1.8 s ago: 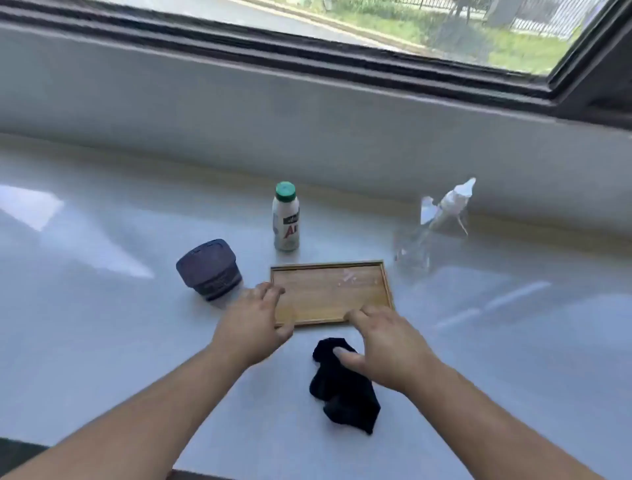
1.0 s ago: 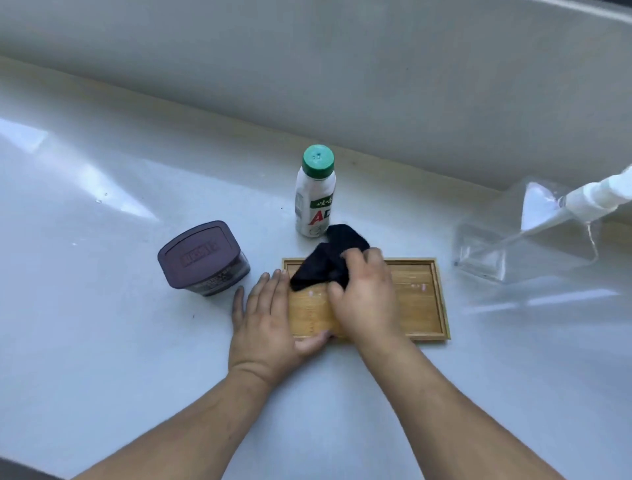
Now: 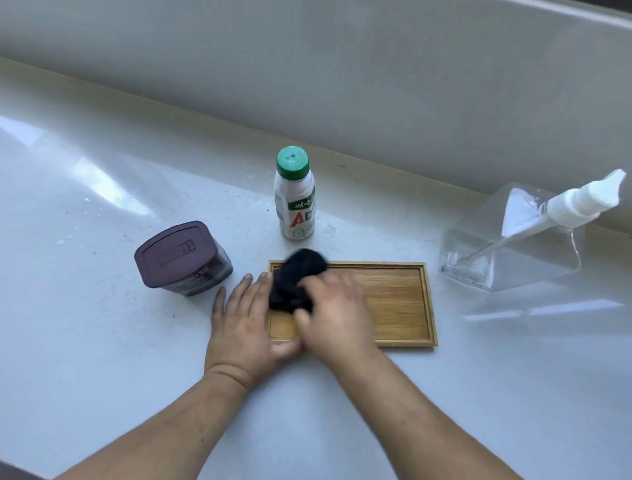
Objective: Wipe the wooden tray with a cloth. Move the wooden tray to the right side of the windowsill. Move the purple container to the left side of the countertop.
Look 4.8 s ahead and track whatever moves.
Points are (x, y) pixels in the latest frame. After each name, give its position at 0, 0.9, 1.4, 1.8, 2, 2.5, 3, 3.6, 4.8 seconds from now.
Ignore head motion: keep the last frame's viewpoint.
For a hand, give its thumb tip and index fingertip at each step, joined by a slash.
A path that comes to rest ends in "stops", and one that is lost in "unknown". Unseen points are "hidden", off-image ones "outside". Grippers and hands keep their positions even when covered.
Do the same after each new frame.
wooden tray: (353, 303) (353, 303) (347, 302) (379, 344) (455, 371) outside outside (630, 265) (630, 265)
black cloth: (296, 278) (373, 329) (265, 400) stops
left hand: (295, 330)/(264, 281) (305, 331)/(267, 278) (273, 304)/(266, 278) (321, 359)/(322, 336) (417, 402)/(404, 369) outside outside outside outside
right hand: (303, 314)/(308, 295) (389, 374)/(384, 349) (429, 309)/(450, 303) (501, 363)/(484, 351) outside/(593, 396) outside outside outside (182, 337)/(222, 284)

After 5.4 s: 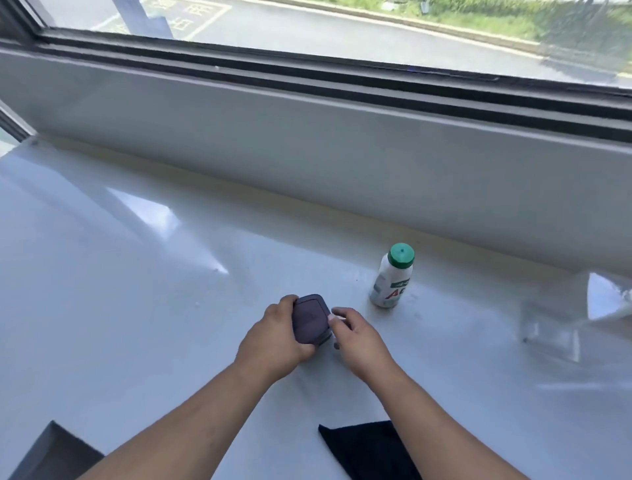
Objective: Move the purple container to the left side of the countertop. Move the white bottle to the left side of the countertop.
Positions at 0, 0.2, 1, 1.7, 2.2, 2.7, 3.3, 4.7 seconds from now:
purple lidded container: (311, 321) (297, 319) outside outside outside outside stops
white bottle with green cap: (392, 277) (392, 277) (392, 277) (392, 277) (392, 277) (392, 277) (392, 277) (374, 286)
left hand: (318, 346)/(299, 302) (302, 339)/(282, 304) outside outside outside outside outside (395, 297)/(377, 273)
right hand: (332, 315)/(329, 311) (314, 317)/(306, 318) outside outside outside outside outside (403, 322)/(410, 303)

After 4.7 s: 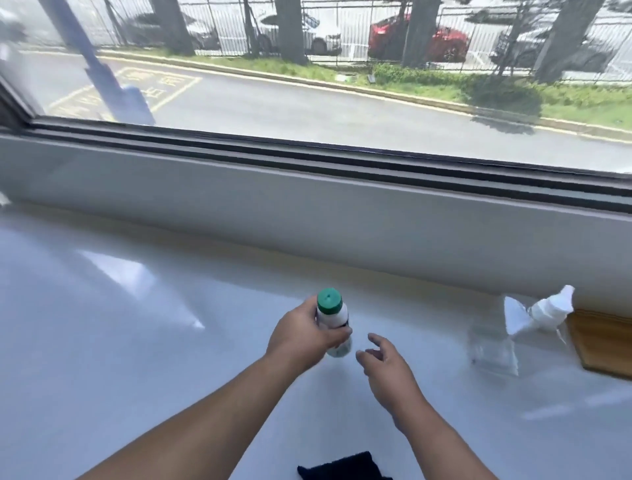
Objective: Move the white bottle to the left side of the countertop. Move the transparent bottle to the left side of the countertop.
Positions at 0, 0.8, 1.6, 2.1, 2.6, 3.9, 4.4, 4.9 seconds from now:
white bottle with green cap: (334, 322) hidden hidden outside outside stops
left hand: (349, 329)/(334, 310) outside unknown
right hand: (361, 352)/(368, 334) outside outside outside outside unknown

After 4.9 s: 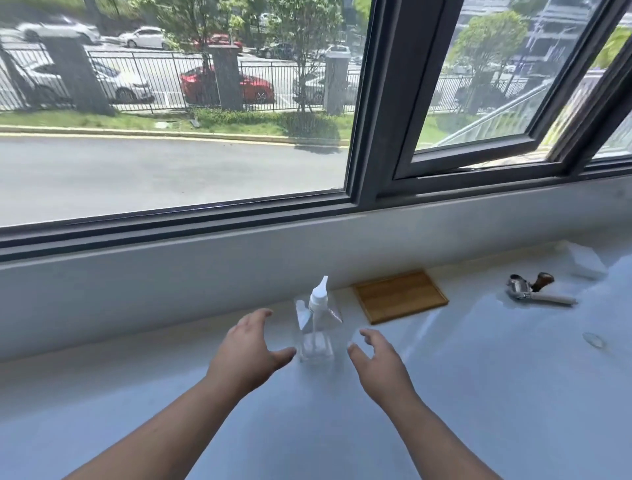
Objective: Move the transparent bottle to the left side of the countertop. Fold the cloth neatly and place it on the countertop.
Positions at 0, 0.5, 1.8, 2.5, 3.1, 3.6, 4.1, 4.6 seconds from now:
left hand: (294, 346)/(268, 307) (323, 339)/(306, 287) unknown
right hand: (352, 344)/(360, 331) (337, 342)/(324, 334) unknown

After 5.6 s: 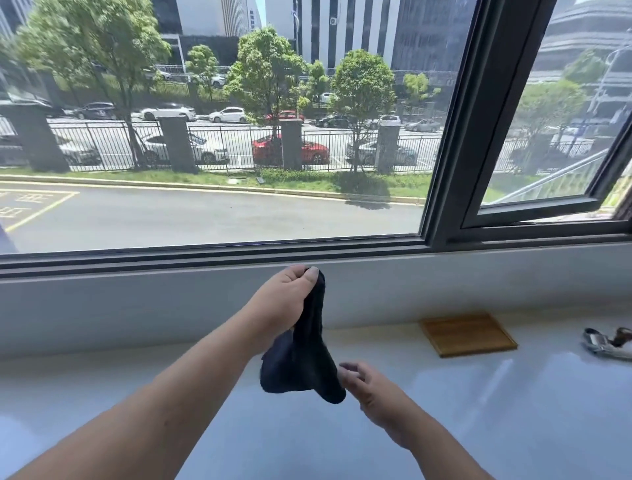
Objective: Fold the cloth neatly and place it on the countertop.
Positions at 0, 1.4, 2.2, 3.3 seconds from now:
black cloth: (301, 351) (323, 340) (331, 373) (325, 458)
left hand: (313, 270)/(322, 287) (243, 320)/(246, 294) (289, 340)/(286, 338) (311, 469)/(307, 440)
right hand: (335, 366)/(337, 365) (373, 328)/(370, 299) (357, 351)/(359, 356) (337, 458)/(335, 430)

